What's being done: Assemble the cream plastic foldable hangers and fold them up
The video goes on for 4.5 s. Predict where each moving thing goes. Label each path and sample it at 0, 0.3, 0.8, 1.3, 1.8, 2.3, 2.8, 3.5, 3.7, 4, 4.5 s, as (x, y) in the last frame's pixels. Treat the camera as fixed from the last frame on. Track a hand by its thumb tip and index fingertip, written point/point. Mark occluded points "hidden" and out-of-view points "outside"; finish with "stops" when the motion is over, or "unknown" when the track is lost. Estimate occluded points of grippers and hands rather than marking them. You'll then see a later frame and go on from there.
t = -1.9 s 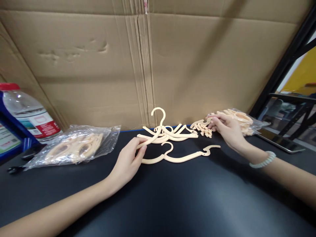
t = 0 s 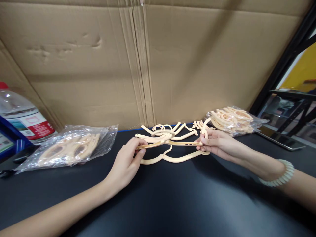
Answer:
cream plastic hanger: (164, 139) (164, 135) (160, 127) (160, 154) (162, 162) (165, 159) stops
cream plastic hanger: (166, 136) (166, 136) (166, 136) (166, 136) (166, 136) (166, 136) (166, 136) (166, 135) (166, 131) (170, 122) (161, 133)
cream hanger extension arm: (205, 126) (210, 126) (218, 120) (216, 136) (212, 151) (207, 148) stops
left hand: (145, 148)/(148, 148) (145, 149)/(148, 148) (143, 146)/(146, 144) (128, 161)/(127, 171) (150, 172)/(152, 171) (152, 166)/(158, 163) (152, 166)/(158, 163) (150, 160)/(153, 158) (146, 156)/(149, 151) (141, 148)/(142, 137) (143, 147)/(147, 145)
right hand: (198, 139)/(203, 141) (199, 138)/(205, 138) (208, 122)/(205, 127) (214, 139)/(211, 137) (201, 161)/(194, 152) (195, 152)/(193, 151) (200, 138)/(197, 140) (191, 135)/(190, 137) (195, 130)/(192, 131) (200, 127)/(199, 127) (196, 132)/(193, 131)

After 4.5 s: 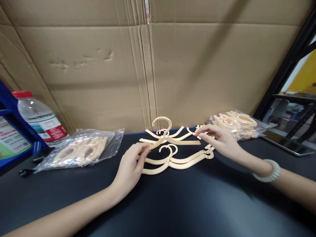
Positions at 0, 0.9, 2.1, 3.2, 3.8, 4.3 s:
cream plastic hanger: (165, 136) (162, 134) (166, 141) (167, 140) (167, 134) (168, 164)
cream hanger extension arm: hidden (194, 123) (203, 132) (209, 129) (211, 124) (211, 135)
left hand: (148, 149)/(152, 148) (147, 149)/(152, 146) (149, 150)/(153, 148) (148, 151)/(153, 149) (152, 154)/(155, 151) (141, 179)/(145, 178)
right hand: (199, 136)/(196, 135) (210, 125)/(210, 126) (199, 142)/(200, 144) (201, 144)/(207, 145) (206, 128)/(201, 133) (221, 123)/(217, 126)

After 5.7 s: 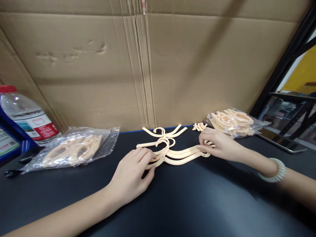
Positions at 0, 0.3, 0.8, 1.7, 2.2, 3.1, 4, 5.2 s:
cream plastic hanger: (163, 138) (163, 138) (162, 132) (165, 140) (163, 137) (162, 140) (164, 145) (157, 136)
cream hanger extension arm: hidden hidden hidden hidden (204, 120) (215, 130) (206, 135) (215, 126)
left hand: (151, 165)/(156, 163) (151, 165)/(156, 163) (148, 162)/(153, 157) (151, 159)/(154, 155) (150, 158)/(152, 155) (148, 155)/(151, 155) (149, 155)/(152, 155) (146, 152)/(148, 153)
right hand: (198, 147)/(205, 149) (196, 137)/(194, 138) (183, 127)/(181, 130) (207, 128)/(203, 128) (213, 118)/(208, 118) (200, 138)/(201, 138) (205, 144)/(206, 142) (203, 138)/(208, 139)

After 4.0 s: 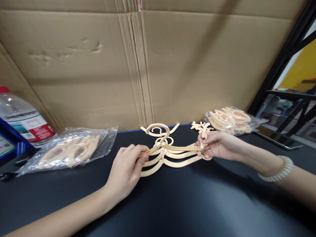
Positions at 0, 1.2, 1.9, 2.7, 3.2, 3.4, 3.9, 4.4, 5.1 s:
cream plastic hanger: (161, 144) (154, 136) (155, 139) (166, 163) (163, 165) (171, 149) (171, 177) (167, 167) (166, 166)
cream hanger extension arm: (204, 134) (211, 125) (224, 125) (215, 160) (223, 160) hidden hidden hidden (217, 152)
left hand: (147, 154)/(149, 155) (143, 152)/(146, 153) (142, 153)/(146, 153) (149, 175)/(154, 168) (153, 171)/(160, 161) (152, 183)/(161, 184) (164, 193)/(171, 182) (159, 187)/(161, 185) (155, 177)/(157, 185)
right hand: (202, 143)/(204, 140) (200, 136)/(205, 138) (197, 137)/(202, 139) (221, 147)/(213, 140) (188, 174)/(189, 178) (193, 161)/(196, 164) (197, 169)/(196, 176) (194, 173)/(195, 174) (197, 172)/(192, 174)

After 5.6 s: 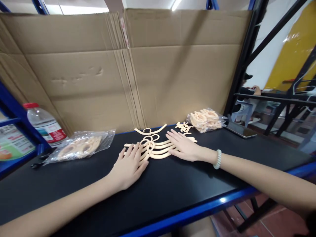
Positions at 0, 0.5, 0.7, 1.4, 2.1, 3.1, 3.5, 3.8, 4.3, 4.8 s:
cream plastic hanger: (154, 143) (160, 140) stops
cream plastic hanger: (152, 147) (159, 143) stops
cream plastic hanger: (150, 151) (157, 146) stops
cream plastic hanger: (149, 155) (156, 149) stops
cream plastic hanger: (151, 133) (151, 133) (152, 132) (154, 121) (154, 145) (154, 146) (146, 139) (148, 141) stops
cream hanger extension arm: hidden hidden hidden (178, 122) (185, 122) (188, 124) (187, 128) (185, 132) (185, 131) (189, 129)
left hand: (147, 161)/(143, 148) (154, 148)/(152, 140) (150, 136)/(150, 133) (152, 123)/(152, 124) (150, 150)/(156, 149) (144, 148)/(145, 146) (145, 144)/(145, 138) (145, 145)/(145, 139) (145, 147)/(147, 142) (146, 147)/(147, 142)
right hand: (169, 152)/(166, 137) (179, 137)/(176, 131) (178, 124)/(174, 126) (175, 124)/(175, 122) (179, 125)/(181, 129) (179, 131)/(181, 131) (178, 138)/(181, 138) (178, 137)/(179, 140) (177, 138)/(181, 140) (177, 139)/(182, 140)

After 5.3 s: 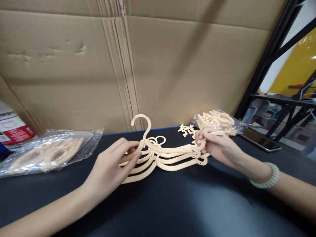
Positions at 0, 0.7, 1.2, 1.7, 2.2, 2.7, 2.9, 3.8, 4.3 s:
cream plastic hanger: (159, 148) (159, 148) (165, 137) (164, 140) stops
cream plastic hanger: (156, 154) (156, 154) (165, 141) (165, 144) stops
cream plastic hanger: (155, 159) (155, 159) (164, 145) (164, 148) stops
cream plastic hanger: (155, 163) (155, 163) (164, 149) stops
cream plastic hanger: (144, 142) (150, 174) (163, 153) (164, 155) stops
cream hanger extension arm: (208, 135) (209, 155) (211, 153) (212, 152) (212, 152) (212, 152) (212, 152) (212, 152) hidden
cream hanger extension arm: hidden hidden hidden hidden hidden hidden hidden (172, 128) (154, 139)
pile of small cream hanger parts: (187, 130) (187, 130) (187, 130) (183, 128) (173, 129) (171, 132) (171, 132) hidden hidden
left hand: (138, 152)/(141, 148) (139, 185)/(147, 185) (147, 174)/(156, 168) (151, 172)/(153, 153) (150, 171)/(151, 155) (148, 168)/(153, 156) (148, 169)/(153, 162) (148, 173)/(154, 173) (154, 167)/(157, 168)
right hand: (202, 135)/(200, 141) (185, 190)/(171, 159) (187, 144)/(181, 136) (178, 131)/(185, 132) (181, 130)/(171, 127) (173, 134)/(168, 135) (171, 134)/(171, 135) (176, 134)/(181, 134) (170, 135)/(172, 140)

